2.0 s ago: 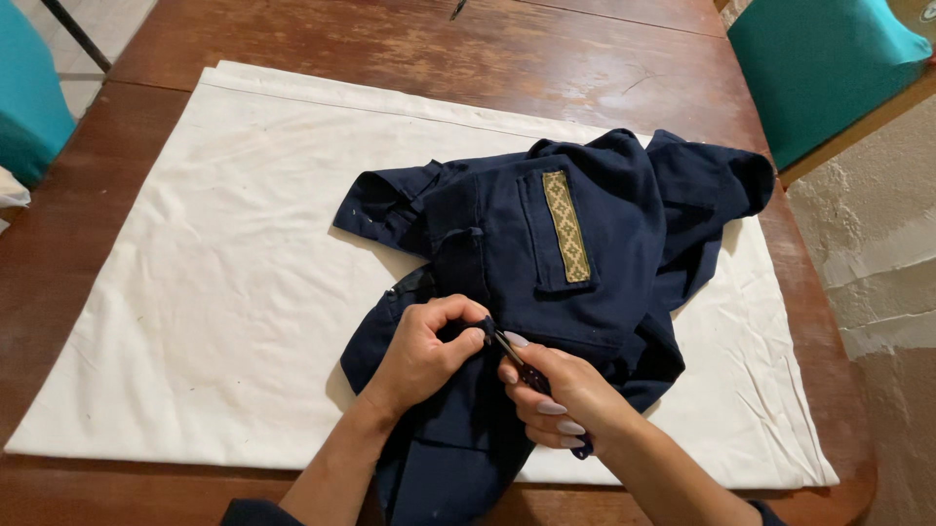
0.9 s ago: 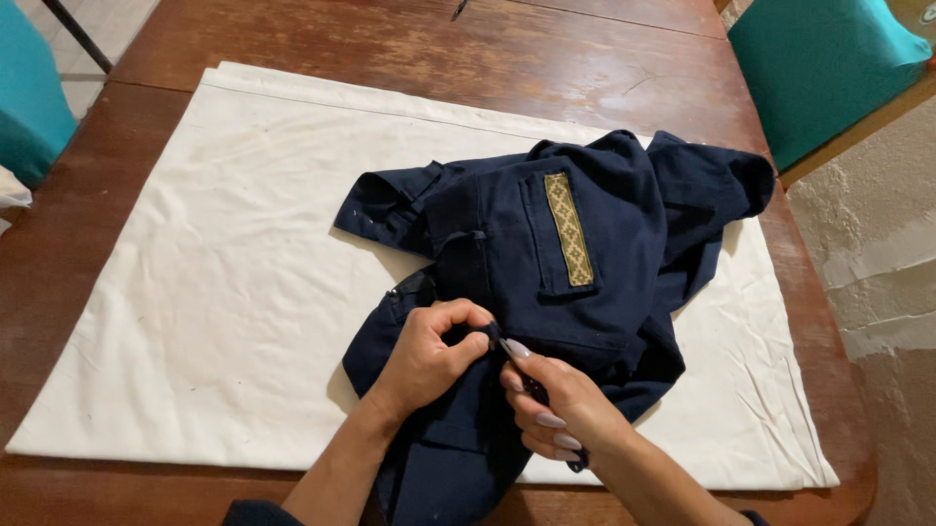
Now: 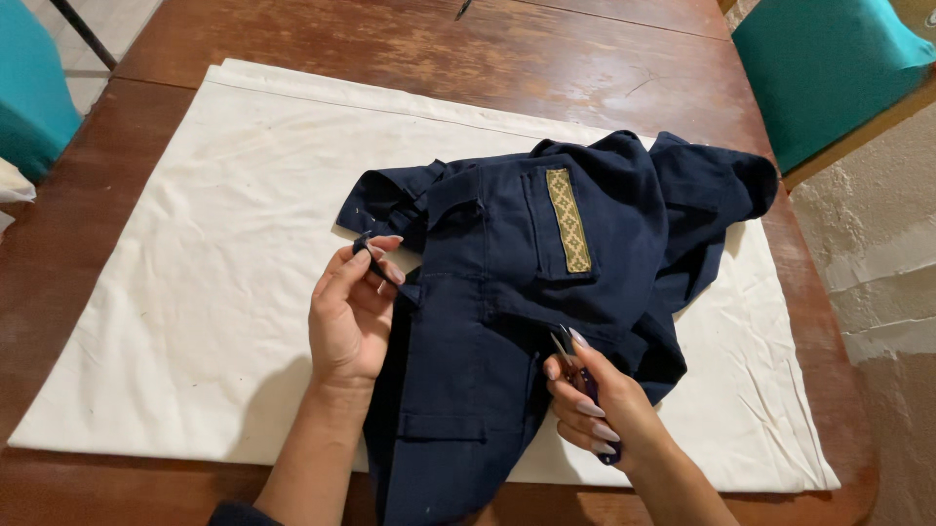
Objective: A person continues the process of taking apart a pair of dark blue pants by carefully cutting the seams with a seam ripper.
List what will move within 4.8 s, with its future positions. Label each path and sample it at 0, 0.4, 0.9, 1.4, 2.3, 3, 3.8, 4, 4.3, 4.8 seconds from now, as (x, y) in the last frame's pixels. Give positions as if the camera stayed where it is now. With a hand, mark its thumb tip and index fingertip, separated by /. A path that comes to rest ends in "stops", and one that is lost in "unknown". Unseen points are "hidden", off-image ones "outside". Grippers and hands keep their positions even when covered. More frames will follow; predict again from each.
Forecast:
purple-handled thread snips: (581, 380) (590, 391) (582, 400) (561, 366) (556, 404) (554, 406) (553, 409) (553, 409) (550, 408) (531, 406)
left hand: (365, 255)/(374, 254) (359, 260)/(360, 266) (447, 337)/(402, 379) (454, 367)/(460, 357) (491, 415)/(497, 395) (499, 423)/(496, 394) stops
right hand: (571, 335)/(549, 378) (583, 340)/(546, 386) (579, 412)/(556, 424) (562, 384)/(564, 404) (535, 411)/(575, 426) (531, 414)/(578, 427) (530, 417)/(576, 431) (531, 418)/(569, 430) (531, 416)/(570, 431) (518, 413)/(552, 419)

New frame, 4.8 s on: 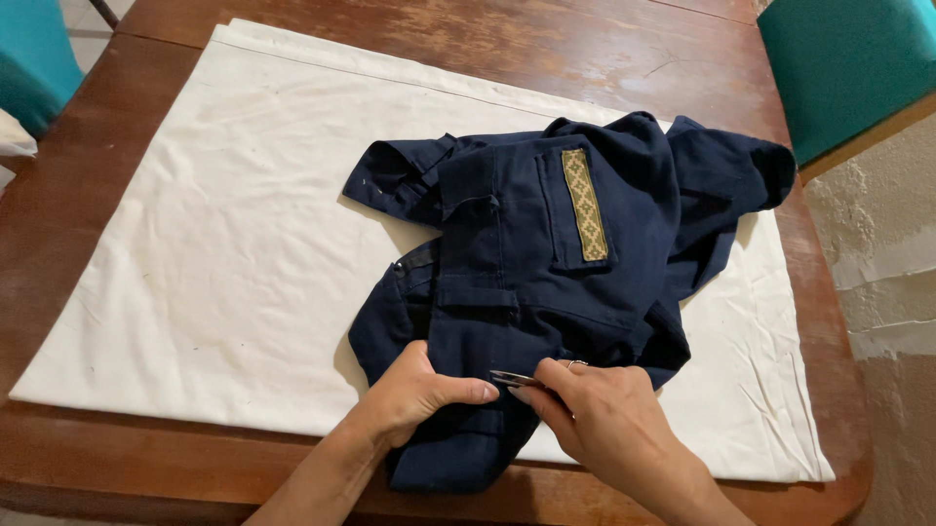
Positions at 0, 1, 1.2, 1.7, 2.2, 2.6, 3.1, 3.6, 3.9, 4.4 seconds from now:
purple-handled thread snips: (534, 384) (542, 368) (544, 371) (547, 371) (545, 371) (548, 369) (545, 356) (558, 358) stops
left hand: (498, 394)/(493, 368) (499, 396)/(499, 367) (500, 397)/(499, 369) (506, 384)/(505, 359) (504, 389)/(507, 362) (505, 391)/(499, 362) (508, 390)/(511, 356) (507, 400)/(504, 374) (510, 386)/(512, 359) (512, 366)/(510, 347)
right hand: (520, 391)/(554, 398) (518, 369)/(530, 388) (521, 373)/(531, 391) (523, 375)/(537, 382) (518, 371)/(531, 396) (528, 371)/(545, 401) (517, 355)/(538, 384) (533, 359)/(547, 384) (544, 360)/(560, 387) (535, 355)/(557, 388)

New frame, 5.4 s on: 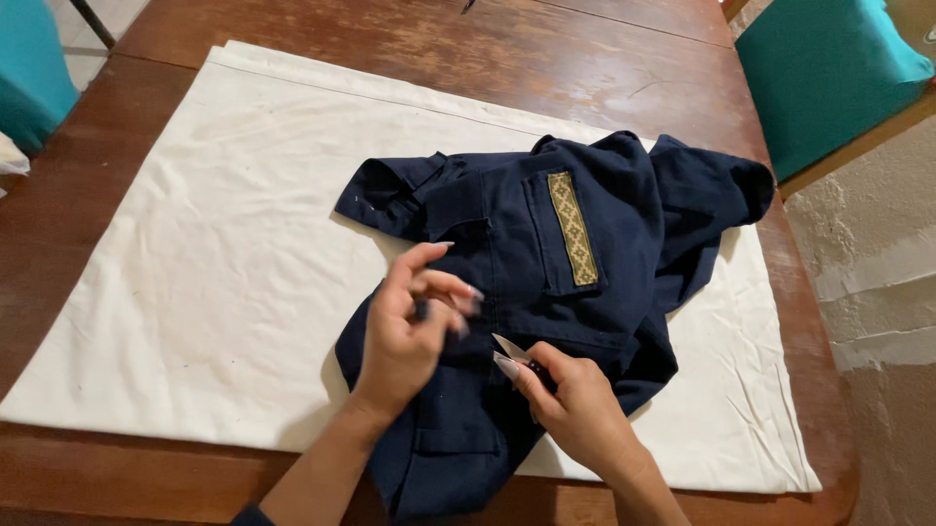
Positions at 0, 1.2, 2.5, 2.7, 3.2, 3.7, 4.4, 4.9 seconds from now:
purple-handled thread snips: (535, 368) (536, 367) (557, 373) (532, 387) (525, 382) (524, 379) (523, 378) (533, 396)
left hand: (439, 299)/(450, 255) (480, 349)/(467, 365) (481, 343)/(472, 344) (477, 343)/(474, 343) (476, 339)/(474, 344) (475, 338)/(474, 345) (473, 338)/(473, 344) (485, 345)/(466, 338)
right hand: (511, 368)/(527, 390) (513, 366)/(526, 388) (562, 334)/(513, 360) (534, 347)/(503, 386) (522, 353)/(509, 383) (521, 350)/(507, 381) (518, 349)/(513, 382) (531, 359)/(508, 397)

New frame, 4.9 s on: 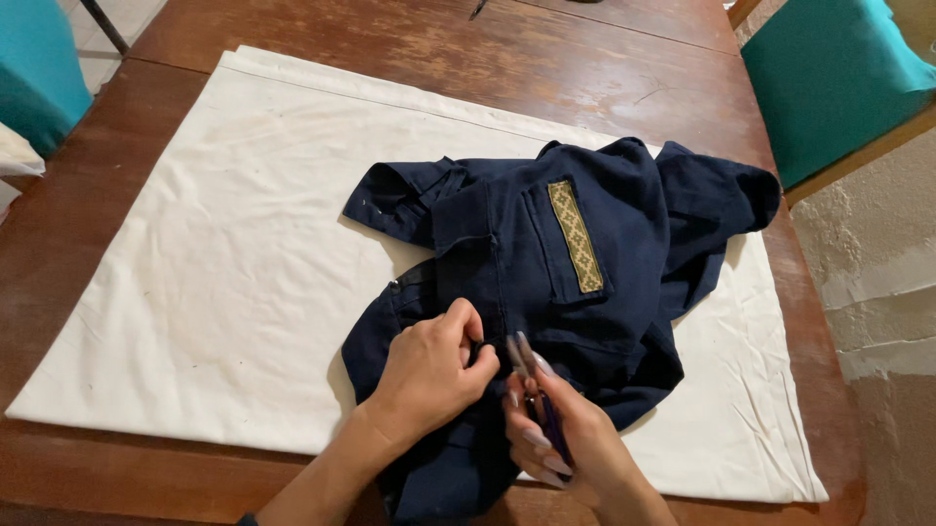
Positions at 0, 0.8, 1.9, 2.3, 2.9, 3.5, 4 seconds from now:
dark blue pants with gold trim: (554, 297) (552, 291) (553, 292) (558, 276) (554, 289) (556, 294) (552, 299)
purple-handled thread snips: (538, 400) (526, 328) (539, 326) (501, 289) (506, 321) (539, 332) (573, 342)
left hand: (491, 350)/(472, 342) (488, 339)/(453, 370) (465, 347)/(433, 343) (487, 331)/(461, 351) (479, 345)/(460, 366) (520, 348)/(487, 379) (462, 338)/(434, 377)
right hand: (536, 364)/(513, 401) (502, 336)/(526, 339) (513, 322)/(538, 338) (475, 299)/(517, 300) (475, 319)/(524, 344) (506, 336)/(523, 355) (532, 339)/(550, 356)

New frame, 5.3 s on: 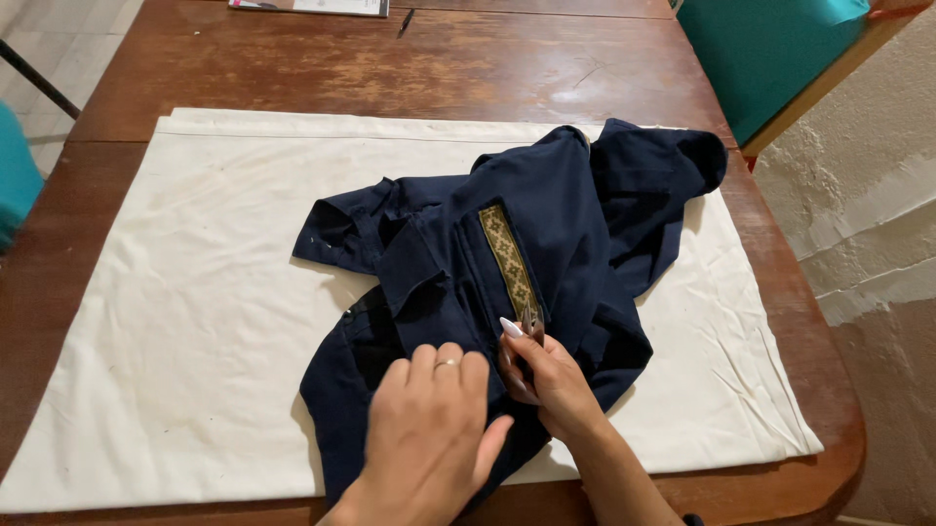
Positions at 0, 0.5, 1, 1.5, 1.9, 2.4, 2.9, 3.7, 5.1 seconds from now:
dark blue pants with gold trim: (505, 300) (504, 301) (502, 302) (503, 304) (498, 303) (496, 305) (496, 304) (496, 302) (481, 293)
purple-handled thread snips: (529, 339) (535, 327) (533, 319) (541, 317) (544, 317) (540, 318) (543, 319) (543, 318) (826, 213)
left hand: (503, 415)/(469, 383) (450, 368)/(417, 400) (349, 369)/(320, 421) (324, 386)/(307, 441) (319, 388)/(309, 440) (324, 379)/(307, 431) (364, 408)/(364, 398) (409, 411)/(398, 373) (210, 327)/(213, 290)
right hand: (506, 329)/(513, 366) (513, 314)/(505, 351) (511, 314)/(504, 343) (520, 304)/(512, 344) (524, 309)/(515, 341) (521, 314)/(512, 343) (523, 314)/(513, 343) (524, 314)/(513, 342) (800, 196)/(798, 211)

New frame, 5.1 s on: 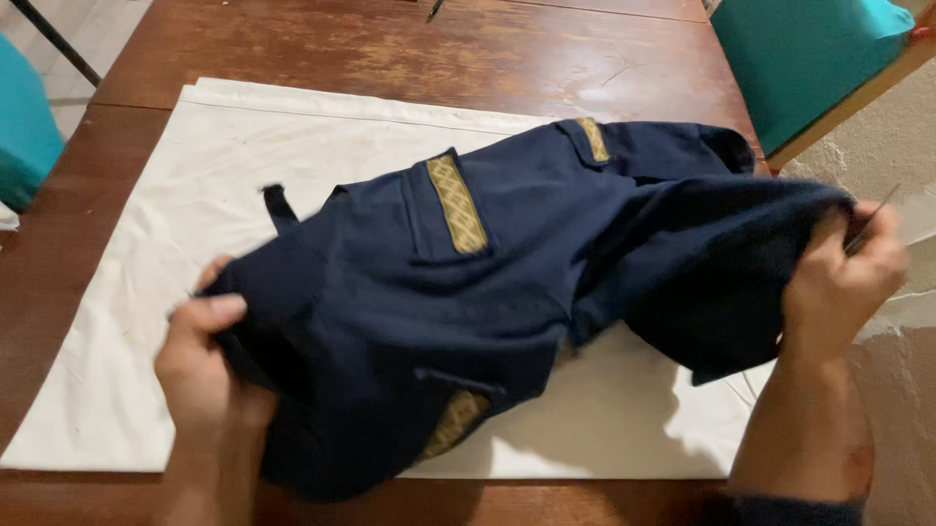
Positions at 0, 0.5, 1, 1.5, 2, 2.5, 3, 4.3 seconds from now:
dark blue pants with gold trim: (505, 285) (507, 278) (504, 283) (498, 279) (497, 280) (510, 197) (549, 232) (544, 267)
purple-handled thread snips: (863, 231) (803, 255) (740, 297) (738, 221) (693, 286) (823, 106) hidden (616, 320)
left hand: (234, 297)/(238, 261) (256, 303)/(275, 289) (292, 398)/(286, 352) (305, 424)/(317, 427) (341, 437)/(338, 363) (225, 150)/(220, 119) (316, 200)/(305, 249) (400, 409)/(407, 361)
right hand: (836, 211)/(833, 227) (768, 244)/(785, 257) (707, 291)/(698, 321) (693, 223)/(701, 256) (650, 282)/(690, 335) (796, 100)/(800, 123) (903, 163)/(917, 176) (607, 341)/(609, 301)

